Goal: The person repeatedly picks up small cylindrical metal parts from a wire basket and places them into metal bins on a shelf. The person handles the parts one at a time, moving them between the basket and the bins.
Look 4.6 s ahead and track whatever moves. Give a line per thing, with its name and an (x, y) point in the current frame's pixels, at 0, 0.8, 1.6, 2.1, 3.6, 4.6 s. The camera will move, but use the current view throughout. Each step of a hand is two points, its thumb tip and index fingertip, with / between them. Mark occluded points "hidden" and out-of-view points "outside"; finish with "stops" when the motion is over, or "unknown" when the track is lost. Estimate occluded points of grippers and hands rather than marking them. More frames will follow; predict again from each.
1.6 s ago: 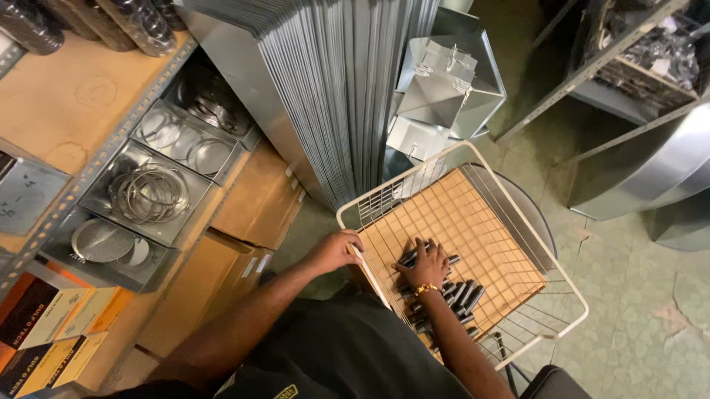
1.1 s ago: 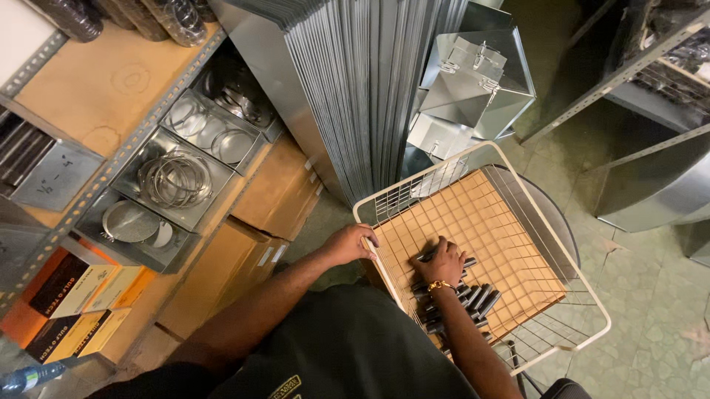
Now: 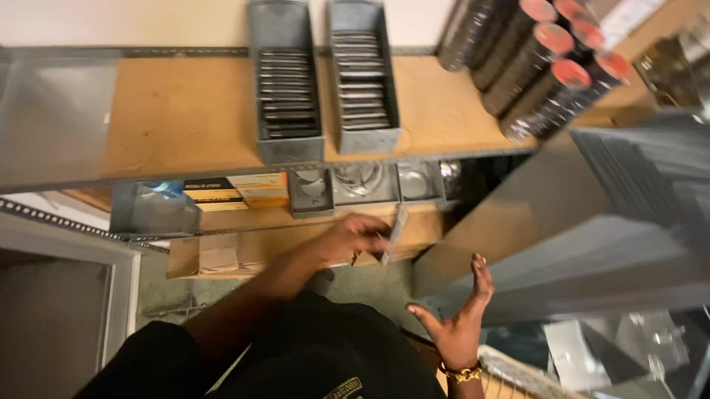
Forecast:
short dark threaded steel pipe: (394, 234) (308, 123) hidden hidden hidden hidden
short dark threaded steel pipe: hidden hidden hidden hidden outside (476, 345)
left hand: (389, 253)/(398, 244) (282, 129)/(288, 132) (281, 118)/(290, 124) (433, 290)/(438, 277) outside (471, 366)/(483, 349)
right hand: (410, 308)/(476, 265) (388, 228)/(436, 185) (404, 256)/(456, 221) (452, 346)/(483, 336) outside (476, 382)/(543, 385)

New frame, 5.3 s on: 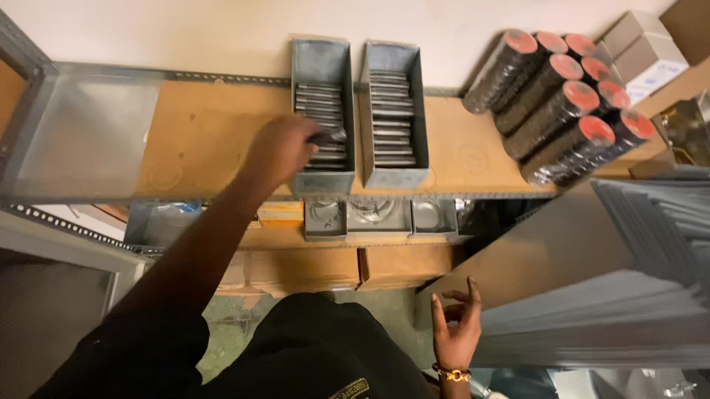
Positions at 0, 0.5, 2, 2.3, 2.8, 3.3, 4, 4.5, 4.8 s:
short dark threaded steel pipe: hidden hidden hidden hidden hidden outside outside (389, 214) (322, 118)
left hand: (315, 146)/(321, 132) (314, 162)/(325, 166) outside outside outside outside outside (386, 226)/(390, 219) (317, 132)/(321, 111)
right hand: (435, 298)/(470, 277) (433, 274)/(463, 259) outside outside outside outside outside (423, 294)/(440, 274) (397, 243)/(410, 219)

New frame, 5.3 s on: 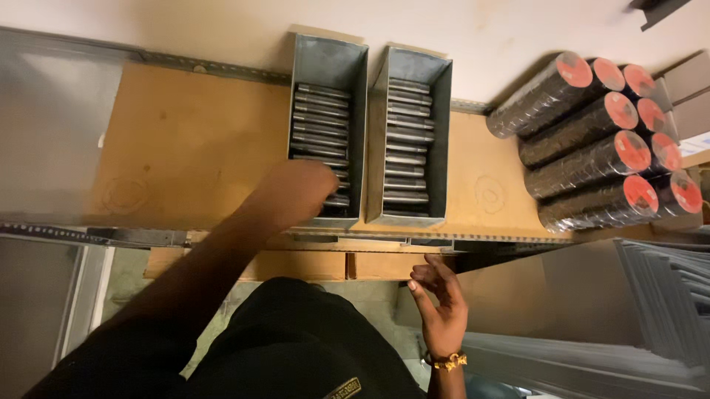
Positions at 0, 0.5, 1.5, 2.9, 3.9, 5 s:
short dark threaded steel pipe: hidden hidden hidden outside outside (329, 254)
left hand: (313, 200)/(315, 204) (322, 195)/(324, 200) outside outside outside (322, 293)/(333, 277)
right hand: (412, 284)/(427, 261) (424, 301)/(440, 280) outside outside outside (370, 362)/(387, 346)

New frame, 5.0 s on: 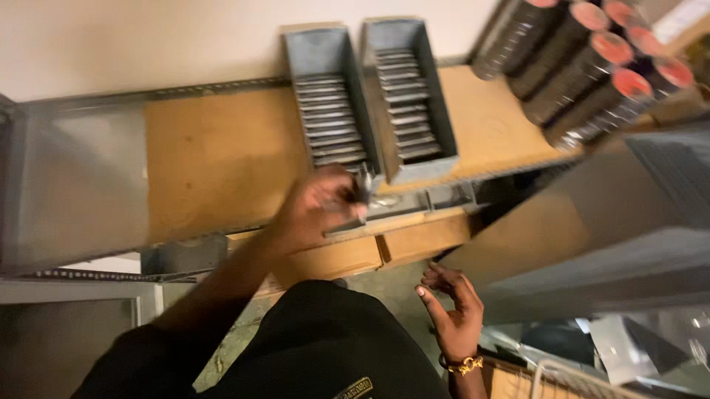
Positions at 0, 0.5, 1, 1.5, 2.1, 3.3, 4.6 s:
short dark threaded steel pipe: (362, 188) (358, 154) (357, 157) hidden hidden hidden hidden
left hand: (365, 220)/(370, 207) (343, 165)/(350, 150) (330, 180)/(344, 188) (339, 175)/(346, 179) (428, 256)/(417, 251) outside outside
right hand: (419, 287)/(430, 271) (391, 239)/(401, 223) (397, 241)/(408, 226) (400, 242)/(412, 227) (438, 322)/(455, 312) outside outside

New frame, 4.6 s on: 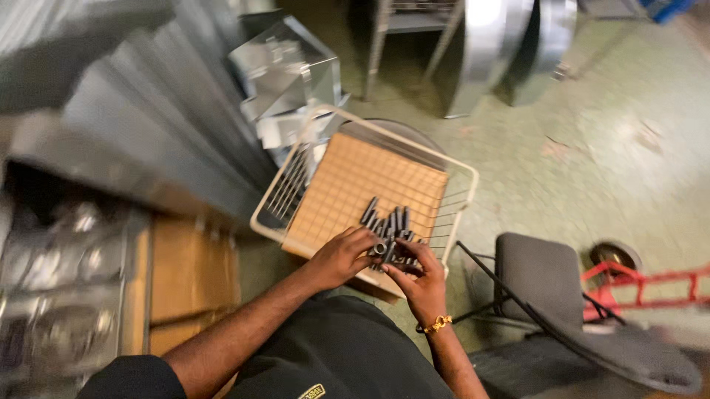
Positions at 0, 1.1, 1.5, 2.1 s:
short dark threaded steel pipe: (379, 250) outside outside hidden
left hand: (378, 259)/(380, 246) outside outside outside
right hand: (382, 267)/(398, 239) (116, 396)/(95, 366) outside outside

